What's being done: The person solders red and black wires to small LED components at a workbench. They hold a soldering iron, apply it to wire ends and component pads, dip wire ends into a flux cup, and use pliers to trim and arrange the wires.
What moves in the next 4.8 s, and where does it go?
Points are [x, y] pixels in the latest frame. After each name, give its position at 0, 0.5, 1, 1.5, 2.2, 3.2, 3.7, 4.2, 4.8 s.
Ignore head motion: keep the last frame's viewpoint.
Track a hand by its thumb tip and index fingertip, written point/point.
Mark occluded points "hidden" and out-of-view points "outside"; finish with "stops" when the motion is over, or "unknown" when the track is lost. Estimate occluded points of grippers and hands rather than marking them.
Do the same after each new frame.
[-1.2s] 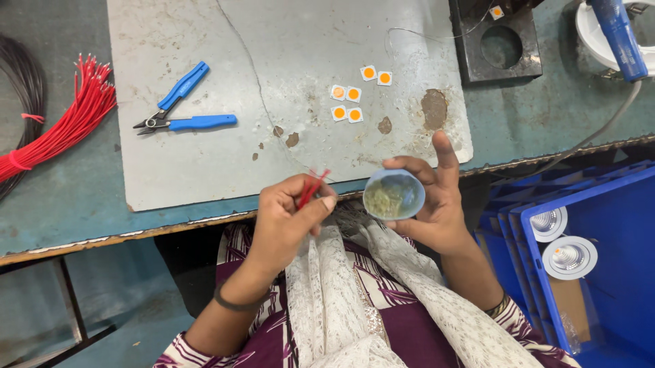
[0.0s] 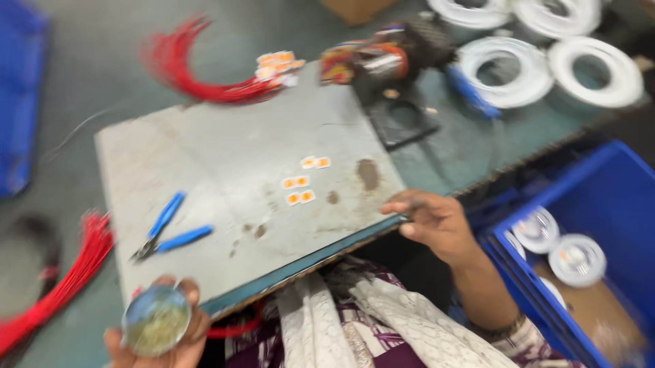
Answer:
small blue flux cup: [157, 320] [110, 341] [174, 308] [167, 311] [146, 324] [154, 317] [153, 309] [148, 305] [89, 317]
small bunch of red wires: [230, 330] [169, 340] [148, 293] [140, 297] [121, 306] [125, 302] [125, 301] [118, 299] [167, 334]
blue plastic crate: [15, 92] [15, 92] outside outside outside outside outside stops
left hand: [116, 330]/[163, 283] [60, 367]/[122, 302] [126, 326]/[193, 278] [121, 327]/[189, 278] [100, 335]/[167, 288] [106, 329]/[178, 281] [107, 326]/[174, 274] [102, 321]/[165, 270] [35, 344]/[108, 290]
right hand: [406, 229]/[399, 211] [141, 187]/[96, 173] outside unknown

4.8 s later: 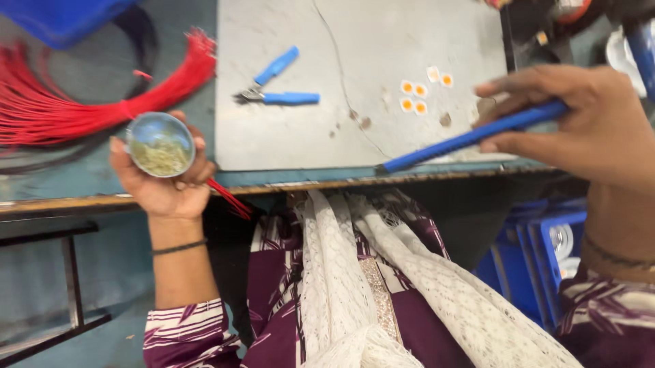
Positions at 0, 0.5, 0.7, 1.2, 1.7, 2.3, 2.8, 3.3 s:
small blue flux cup: [161, 145] [286, 200] [305, 205] [319, 211] [323, 207] [361, 209] [365, 204] [369, 210]
small bunch of red wires: [223, 194] [263, 171] [282, 177] [295, 190] [297, 188] [335, 190] [346, 185] [355, 187]
blue utility knife: [473, 136] [447, 246] [439, 254] [428, 251] [441, 241] [550, 226] [501, 202] [465, 204]
left hand: [108, 146]/[182, 127] [245, 185]/[306, 172] [270, 190]/[325, 180] [294, 195]/[334, 194] [301, 192]/[336, 189] [340, 195]/[369, 192] [340, 186]/[376, 186] [343, 189]/[383, 185]
right hand: [489, 141]/[481, 88] [448, 252]/[432, 235] [436, 284]/[427, 247] [432, 279]/[426, 241] [451, 256]/[445, 237] [551, 240]/[545, 216] [474, 203]/[490, 196] [434, 203]/[451, 188]

